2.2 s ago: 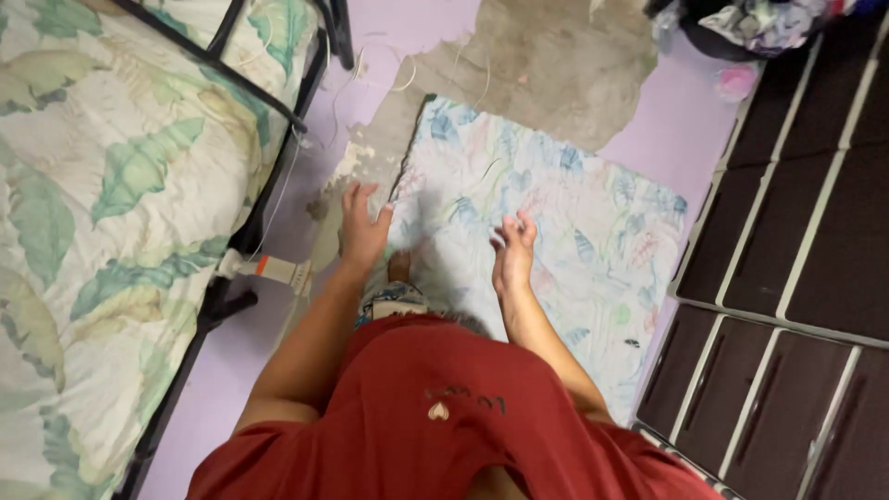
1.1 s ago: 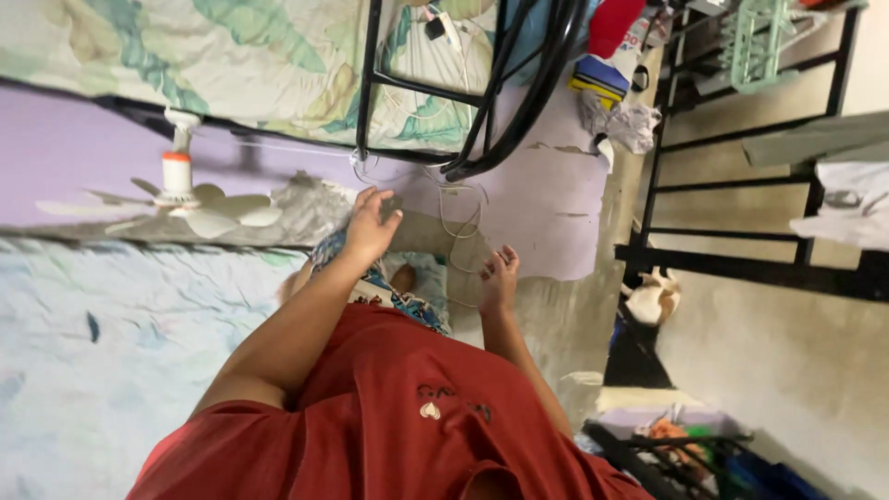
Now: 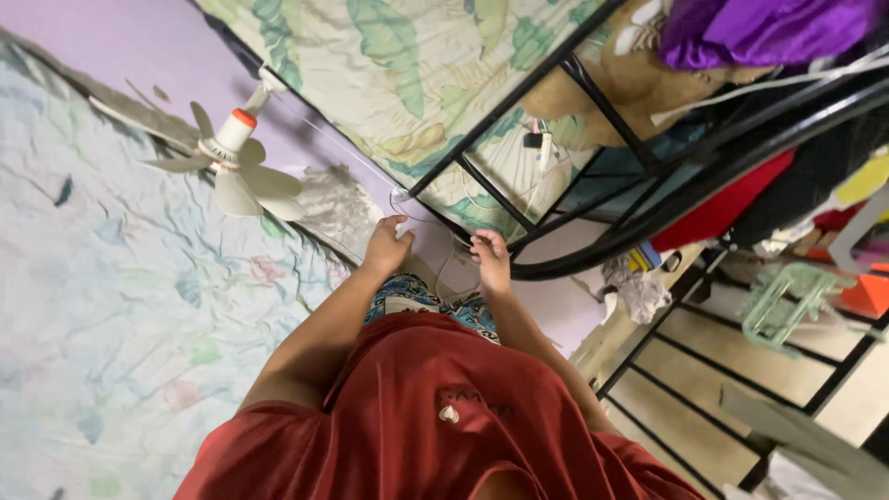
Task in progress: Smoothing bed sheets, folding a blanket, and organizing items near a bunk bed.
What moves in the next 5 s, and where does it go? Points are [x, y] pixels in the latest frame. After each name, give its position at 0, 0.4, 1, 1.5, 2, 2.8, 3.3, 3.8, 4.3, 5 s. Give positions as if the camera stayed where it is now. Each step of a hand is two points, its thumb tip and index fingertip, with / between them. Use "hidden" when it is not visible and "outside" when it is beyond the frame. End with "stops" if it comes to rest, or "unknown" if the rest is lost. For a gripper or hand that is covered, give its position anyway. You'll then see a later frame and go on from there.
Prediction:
green leaf-print bed sheet: [410, 83] [410, 83] [410, 83] [450, 139] [453, 138] [452, 136] [447, 142] [447, 140] [453, 149] [479, 176]
left hand: [411, 231]/[403, 216] [412, 254]/[404, 245] [460, 259]/[454, 257] [442, 220]/[436, 226] [439, 219]/[441, 223] [442, 216]/[436, 212] [432, 220]/[434, 223] [444, 222]/[444, 223] [468, 247]/[463, 244] [476, 261]/[470, 262]
right hand: [477, 238]/[477, 230] [469, 244]/[470, 234] [484, 251]/[477, 238] [463, 220]/[462, 213] [475, 242]/[476, 244] [478, 252]/[481, 252] [454, 236]/[450, 223] [460, 243]/[454, 226] [475, 246]/[476, 240] [486, 255]/[486, 255]

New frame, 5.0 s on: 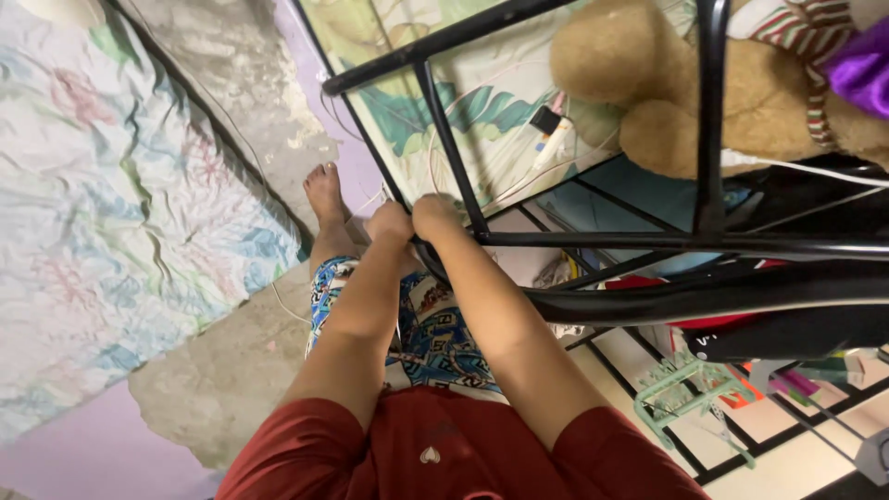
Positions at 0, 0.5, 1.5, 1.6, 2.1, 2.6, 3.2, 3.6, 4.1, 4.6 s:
purple satin cloth: [861, 69] [861, 69] [861, 69] [861, 69] outside outside outside [786, 189] outside outside
left hand: [408, 214]/[401, 212] [403, 208]/[409, 198] [658, 206]/[682, 177] [729, 213]/[766, 185] unknown
right hand: [424, 214]/[425, 212] [414, 227]/[417, 211] outside outside unknown

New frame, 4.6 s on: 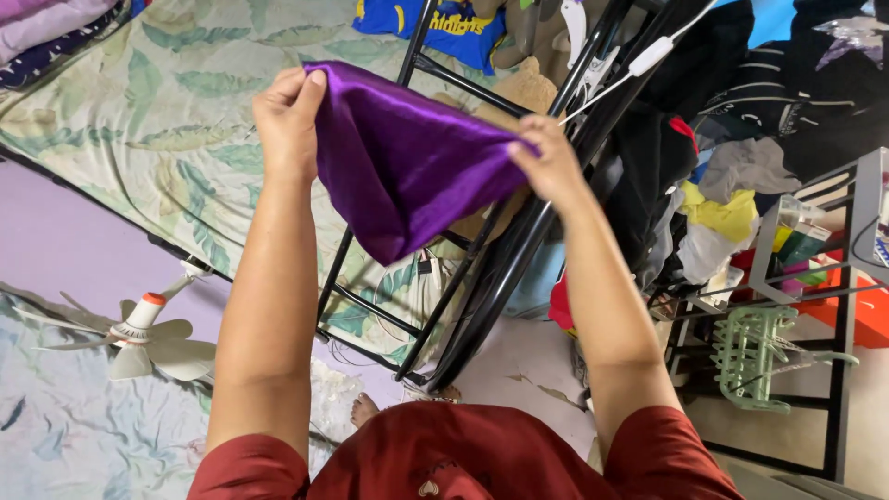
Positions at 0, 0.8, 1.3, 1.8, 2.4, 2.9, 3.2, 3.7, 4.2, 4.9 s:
purple satin cloth: [403, 160] [454, 153] [496, 98] [472, 137] [505, 151] stops
left hand: [320, 75]/[327, 74] [466, 113]/[473, 102] [467, 51]/outside [460, 136]/[434, 93] [389, 231]/[379, 215] [349, 306]/[343, 299] [337, 344]/[330, 338] [319, 388]/[311, 385] [359, 399]/[349, 400] [372, 390]/[366, 389]
right hand: [509, 147]/[508, 144] [487, 139]/[512, 97] [541, 50]/[562, 42] [495, 136]/[509, 95] [452, 221]/[469, 198] [402, 310]/[406, 283] [384, 333]/[383, 308] [368, 369]/[361, 352] [387, 379]/[375, 365] [380, 368]/[369, 351]

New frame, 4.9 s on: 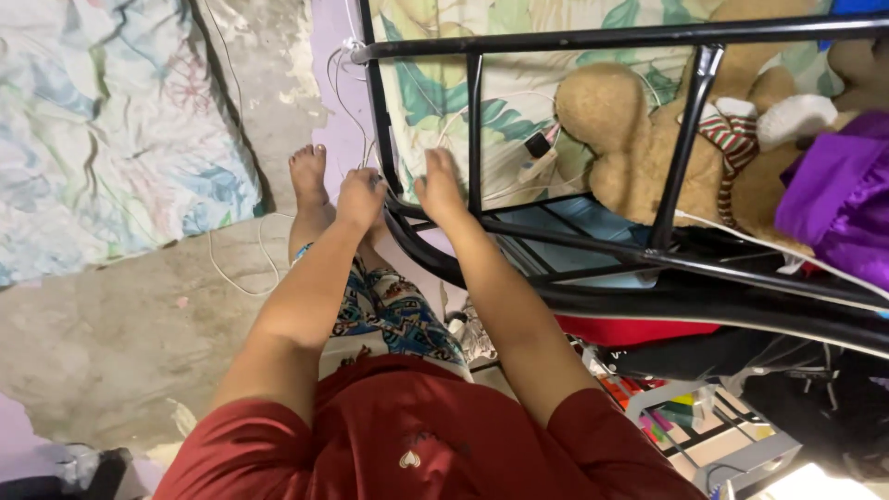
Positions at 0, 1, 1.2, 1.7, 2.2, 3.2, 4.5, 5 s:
green leaf-print bed sheet: [514, 83] [538, 10] [532, 12] [519, 19] [516, 18] [514, 27] [520, 26] [503, 42]
left hand: [382, 183]/[374, 171] [403, 146]/[403, 144] [402, 159]/[398, 155] [396, 100]/[387, 103] [376, 114]/[376, 118] [372, 103]/[370, 109] [418, 125]/[397, 98] [402, 117]/[393, 119]
right hand: [417, 178]/[426, 149] [434, 125]/[433, 126] [437, 154]/[435, 156] [415, 105]/[435, 86] [401, 107]/[404, 103] [409, 107]/[428, 79] [445, 119]/[450, 120] [414, 142]/[435, 125]

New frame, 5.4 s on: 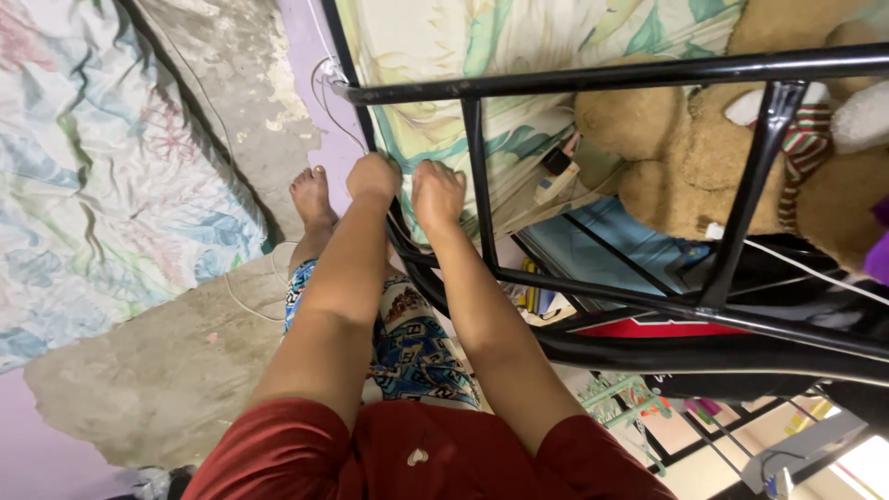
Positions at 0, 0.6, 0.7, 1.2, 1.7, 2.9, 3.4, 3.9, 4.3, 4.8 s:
green leaf-print bed sheet: [514, 56] outside outside outside outside [547, 18] [546, 18] [517, 55] [496, 119] [499, 167]
left hand: [391, 161]/[384, 166] [385, 129]/[379, 105] [388, 128]/[377, 107] [380, 117]/[378, 123] [374, 106]/[379, 102] [380, 97]/[393, 113] [391, 138]/[388, 147] [408, 195]/[405, 195] [411, 212]/[406, 207] [459, 238]/[455, 234]
right hand: [418, 179]/[419, 179] [418, 203]/[416, 199] [417, 205]/[417, 201] [421, 209]/[420, 204] [419, 209]/[419, 202] [413, 207]/[413, 203] [417, 192]/[425, 181] [420, 217]/[425, 198] [418, 241]/[417, 223] [447, 345]/[447, 346]

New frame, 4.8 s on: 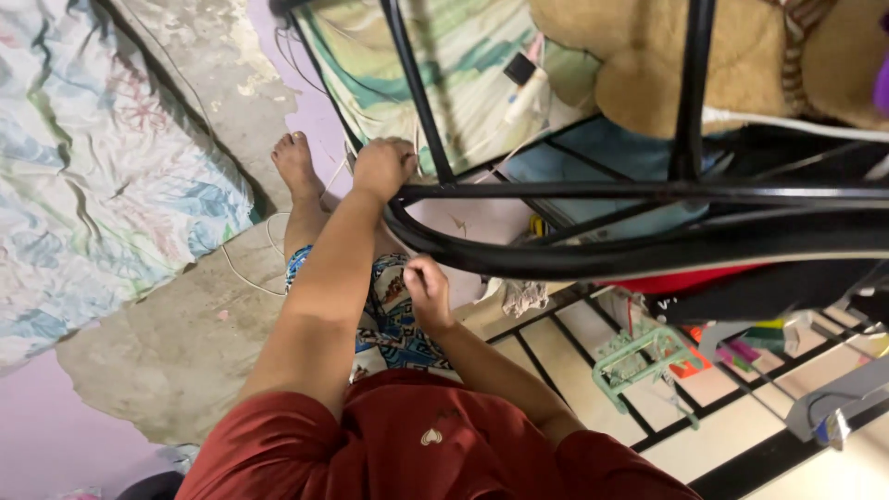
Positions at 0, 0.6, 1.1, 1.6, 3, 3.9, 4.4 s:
green leaf-print bed sheet: [451, 76] [441, 107] [453, 98] [452, 98] [444, 91] [442, 88] [437, 68]
white power strip with black charger: [525, 89] [525, 89] [525, 89] [525, 89] [525, 89] [525, 89] [523, 116]
left hand: [414, 159]/[410, 157] [367, 201]/[367, 204] [396, 189]/[384, 173] [410, 201]/[402, 195] [394, 200]/[382, 210] [356, 141]/[355, 146] [443, 103]/[444, 102]
right hand: [407, 271]/[407, 273] [458, 204]/[455, 188] [439, 170]/[437, 159] [453, 194]/[451, 183] [445, 192]/[445, 188] [422, 167]/[424, 169] [536, 136]/[530, 124]

